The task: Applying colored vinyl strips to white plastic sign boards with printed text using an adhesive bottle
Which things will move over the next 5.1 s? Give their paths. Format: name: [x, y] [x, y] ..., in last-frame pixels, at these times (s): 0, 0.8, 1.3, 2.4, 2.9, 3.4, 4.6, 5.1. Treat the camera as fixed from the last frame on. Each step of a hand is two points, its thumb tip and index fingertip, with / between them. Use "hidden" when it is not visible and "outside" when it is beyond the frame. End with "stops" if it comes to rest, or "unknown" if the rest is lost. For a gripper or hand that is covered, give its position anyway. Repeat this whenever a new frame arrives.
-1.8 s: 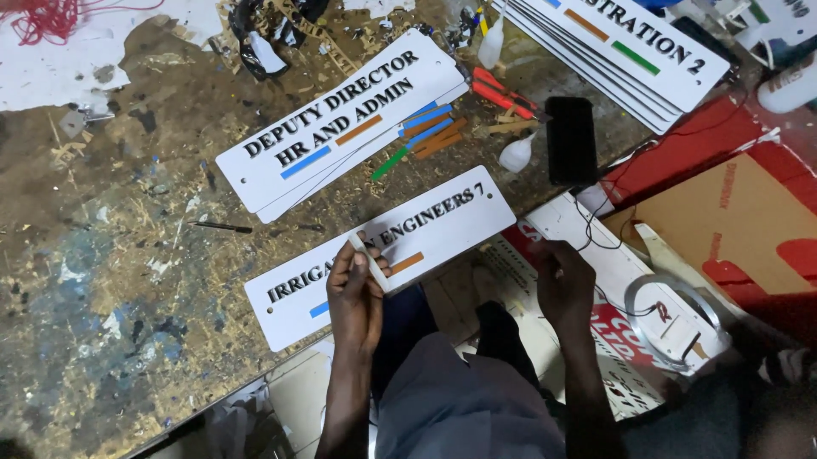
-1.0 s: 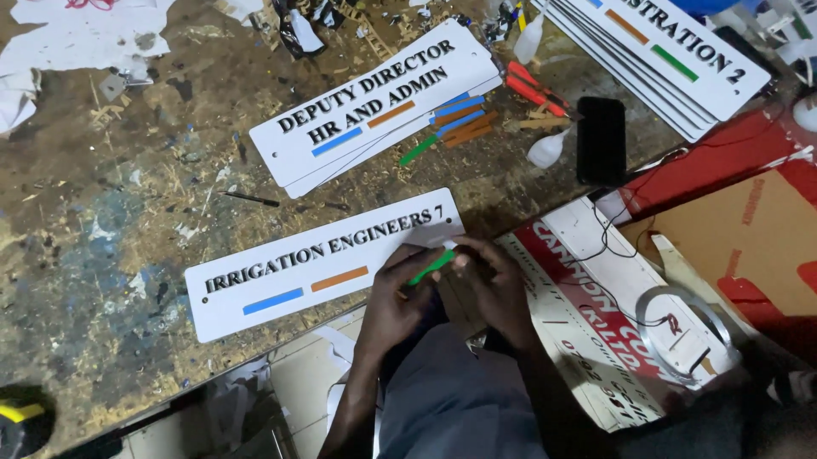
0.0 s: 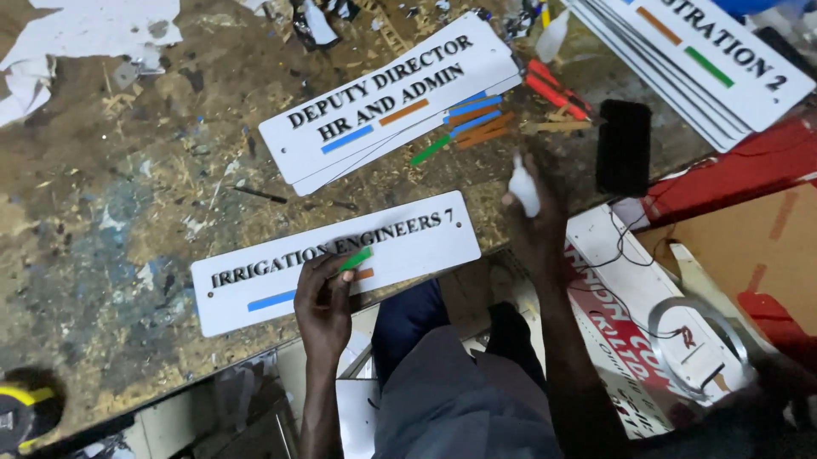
green strip: [354, 260] [377, 254] [369, 254] [385, 261] [388, 259] [391, 263] [410, 265] [405, 261]
small translucent adhesive bottle: [523, 189] [437, 277] [431, 277] [452, 275] [471, 271] [499, 263] [506, 185] [506, 185]
left hand: [348, 273]/[348, 260] [365, 271]/[363, 260] [358, 272]/[356, 259] [367, 274]/[366, 261] [371, 273]/[371, 262] [370, 278]/[373, 267] [390, 275]/[394, 262] [381, 271]/[378, 259]
right hand: [504, 196]/[528, 161] [431, 285]/[445, 269] [426, 284]/[441, 270] [445, 282]/[460, 268] [462, 278]/[478, 265] [492, 270]/[507, 257] [437, 263]/[424, 254] [439, 257]/[424, 252]

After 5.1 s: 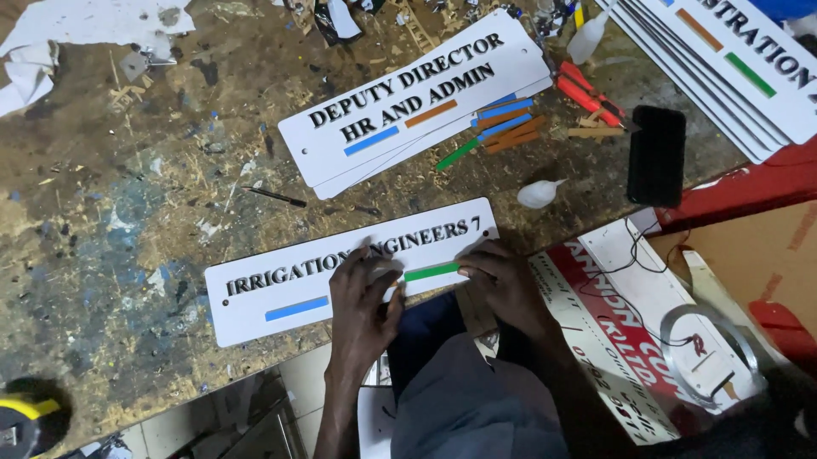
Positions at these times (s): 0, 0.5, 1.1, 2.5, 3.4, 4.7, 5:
green strip: [457, 154] [457, 154] [457, 154] [457, 154] [457, 154] [464, 142] [460, 134]
left hand: [407, 280]/[404, 268] [408, 278]/[406, 272] [407, 280]/[403, 274] [406, 278]/[404, 274] [401, 282]/[402, 270] [452, 171]/[453, 153] [450, 162]/[453, 138]
right hand: [465, 266]/[449, 260] [463, 265]/[450, 261] [465, 265]/[456, 256] [464, 263]/[458, 258] [472, 260]/[463, 247] [519, 193]/[547, 165] [514, 203]/[557, 170]

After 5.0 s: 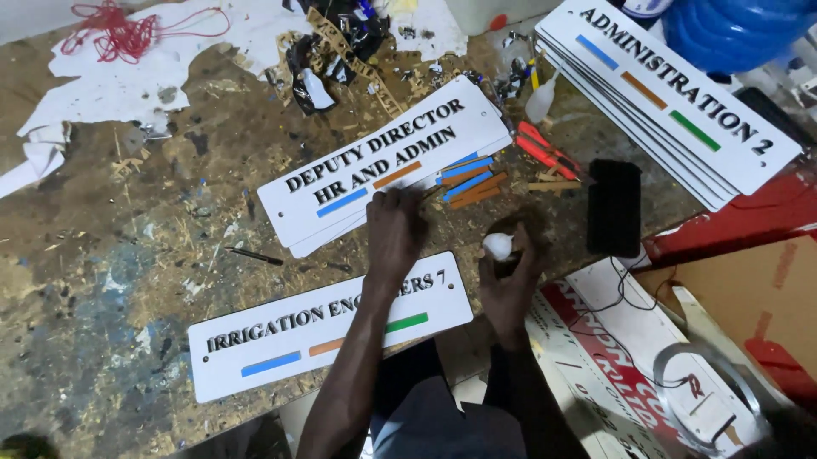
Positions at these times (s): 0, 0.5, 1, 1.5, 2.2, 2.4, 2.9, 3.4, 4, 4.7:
green strip: [428, 195] [349, 205] [316, 219] [322, 232] [349, 236] [348, 238] [353, 248] [363, 243] [396, 265] [495, 306]
brown backing paper strip: hidden hidden hidden hidden hidden hidden hidden hidden [403, 270] [496, 312]
left hand: [420, 220]/[422, 198] [362, 215]/[352, 201] [329, 228]/[325, 218] [334, 235]/[331, 227] [355, 236]/[356, 228] [352, 238]/[351, 226] [331, 225]/[348, 221] [356, 234]/[349, 213] [394, 256]/[389, 222] [488, 299]/[493, 264]
right hand: [483, 257]/[520, 226] [437, 256]/[438, 248] [344, 239]/[345, 232] [350, 251]/[350, 245] [375, 260]/[379, 247] [371, 264]/[374, 253] [373, 270]/[380, 258] [390, 261]/[385, 253] [392, 245]/[382, 243] [504, 289]/[496, 278]

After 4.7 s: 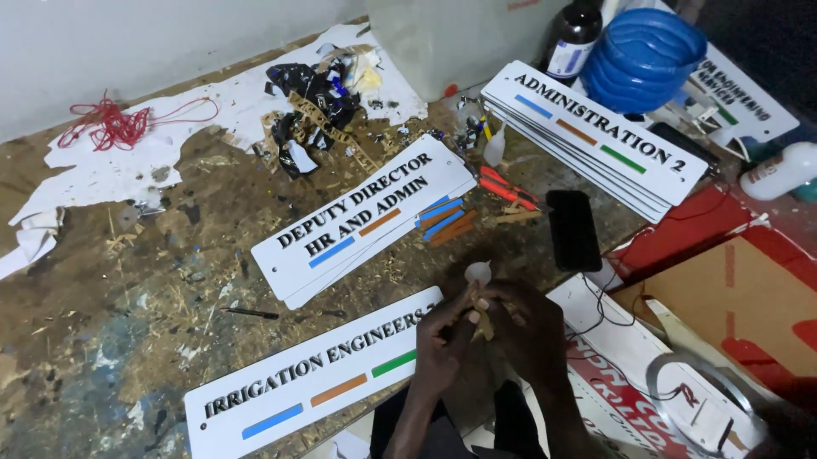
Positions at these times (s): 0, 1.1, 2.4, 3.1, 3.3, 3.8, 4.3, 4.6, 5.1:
green strip: [483, 317] [468, 325] [435, 330] [406, 309] [415, 315] [457, 336] [439, 359] [445, 367] [453, 374]
brown backing paper strip: [485, 325] [472, 331] [442, 343] [505, 377] hidden hidden hidden hidden hidden
left hand: [476, 313]/[475, 282] [462, 321]/[460, 290] [427, 334]/[417, 299] [398, 313]/[383, 281] [405, 317]/[387, 281] [455, 332]/[444, 311] [453, 366]/[445, 344] [457, 370]/[459, 367] [421, 359]/[451, 374]
right hand: [489, 303]/[480, 294] [472, 307]/[466, 299] [455, 329]/[446, 324] [527, 364]/[528, 374] [550, 336]/[527, 325] [478, 356]/[470, 333] [469, 363]/[457, 348] [475, 378]/[463, 363] [489, 379]/[474, 359]

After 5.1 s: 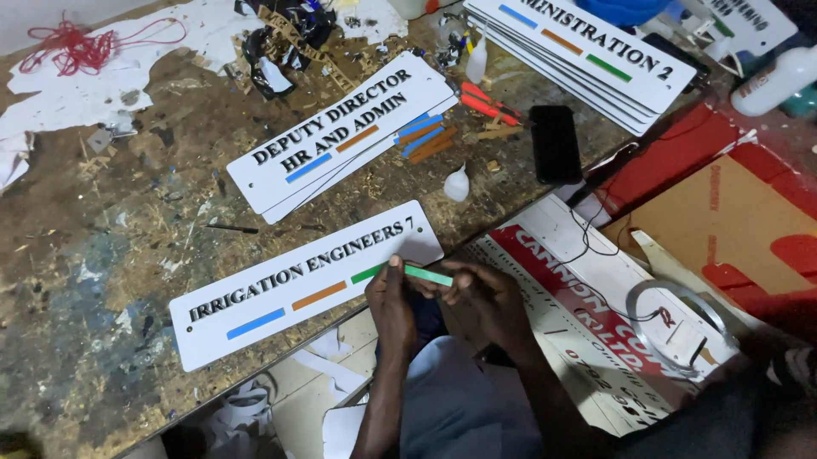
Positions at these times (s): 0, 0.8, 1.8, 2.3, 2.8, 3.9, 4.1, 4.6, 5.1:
white sign reading IRRIGATION ENGINEERS 7: [308, 283] [306, 288] [515, 63] outside outside [594, 22] [592, 27] [586, 31] [586, 31]
green strip: [428, 274] [406, 315] [613, 145] [667, 35] [635, 51] [623, 76] [617, 82] [589, 89] [464, 96]
left hand: [395, 259]/[426, 274] [378, 303]/[402, 305] [592, 123]/[602, 142] [646, 13]/[658, 32] [614, 30]/[628, 49] [604, 52]/[618, 68] [598, 59]/[611, 77] [598, 63]/[602, 69] [414, 92]/[399, 73]
right hand: [461, 276]/[449, 263] [447, 251]/[434, 256] [658, 149]/[647, 142] [661, 99]/[661, 95] [681, 69]/[683, 81] [681, 73]/[693, 78] [691, 79]/[711, 74] [586, 110]/[587, 86] [468, 100]/[457, 103]

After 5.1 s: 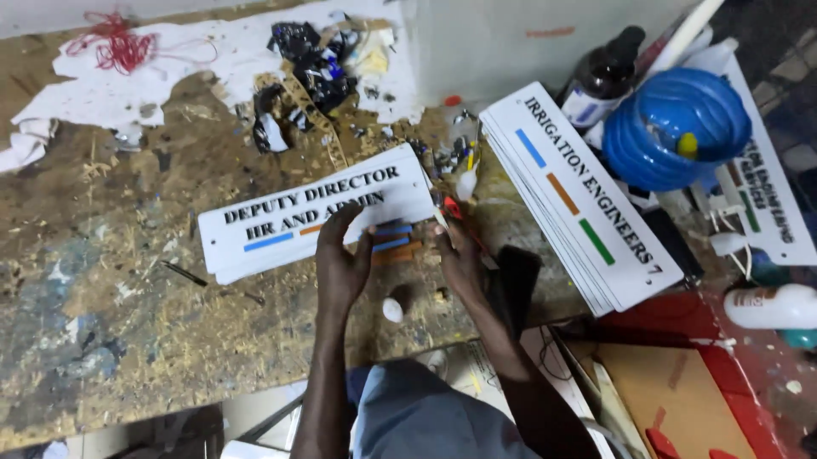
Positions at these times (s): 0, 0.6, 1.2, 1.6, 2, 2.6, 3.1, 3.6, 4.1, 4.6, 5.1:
white sign reading DEPUTY DIRECTOR HR AND ADMIN: [314, 208] [307, 213] [278, 260] [236, 367] [226, 358] stops
green strip: [440, 218] [444, 207] [413, 255] [355, 357] [337, 356] [310, 355] [308, 377] [264, 377] [238, 360] stops
small translucent adhesive bottle: [392, 310] [392, 310] [392, 310] [392, 310] [392, 310] [392, 310] [392, 310] [378, 328] [314, 397] [290, 397] [289, 396]
left hand: [369, 228]/[361, 205] [381, 235]/[370, 177] [352, 299]/[351, 218] [315, 397]/[305, 326] [304, 391]/[301, 331] [294, 368]/[297, 341] [285, 382]/[292, 376] [245, 381]/[251, 372] [217, 373]/[216, 365] [222, 373]/[222, 365] [223, 373]/[223, 366]
right hand: [440, 226]/[435, 218] [439, 203]/[436, 202] [410, 261]/[396, 259] [350, 367]/[340, 350] [368, 362]/[374, 352] [327, 367]/[327, 355] [306, 392]/[316, 359] [363, 333]/[383, 310] [303, 404]/[318, 392] [280, 397]/[294, 384] [278, 398]/[290, 387]

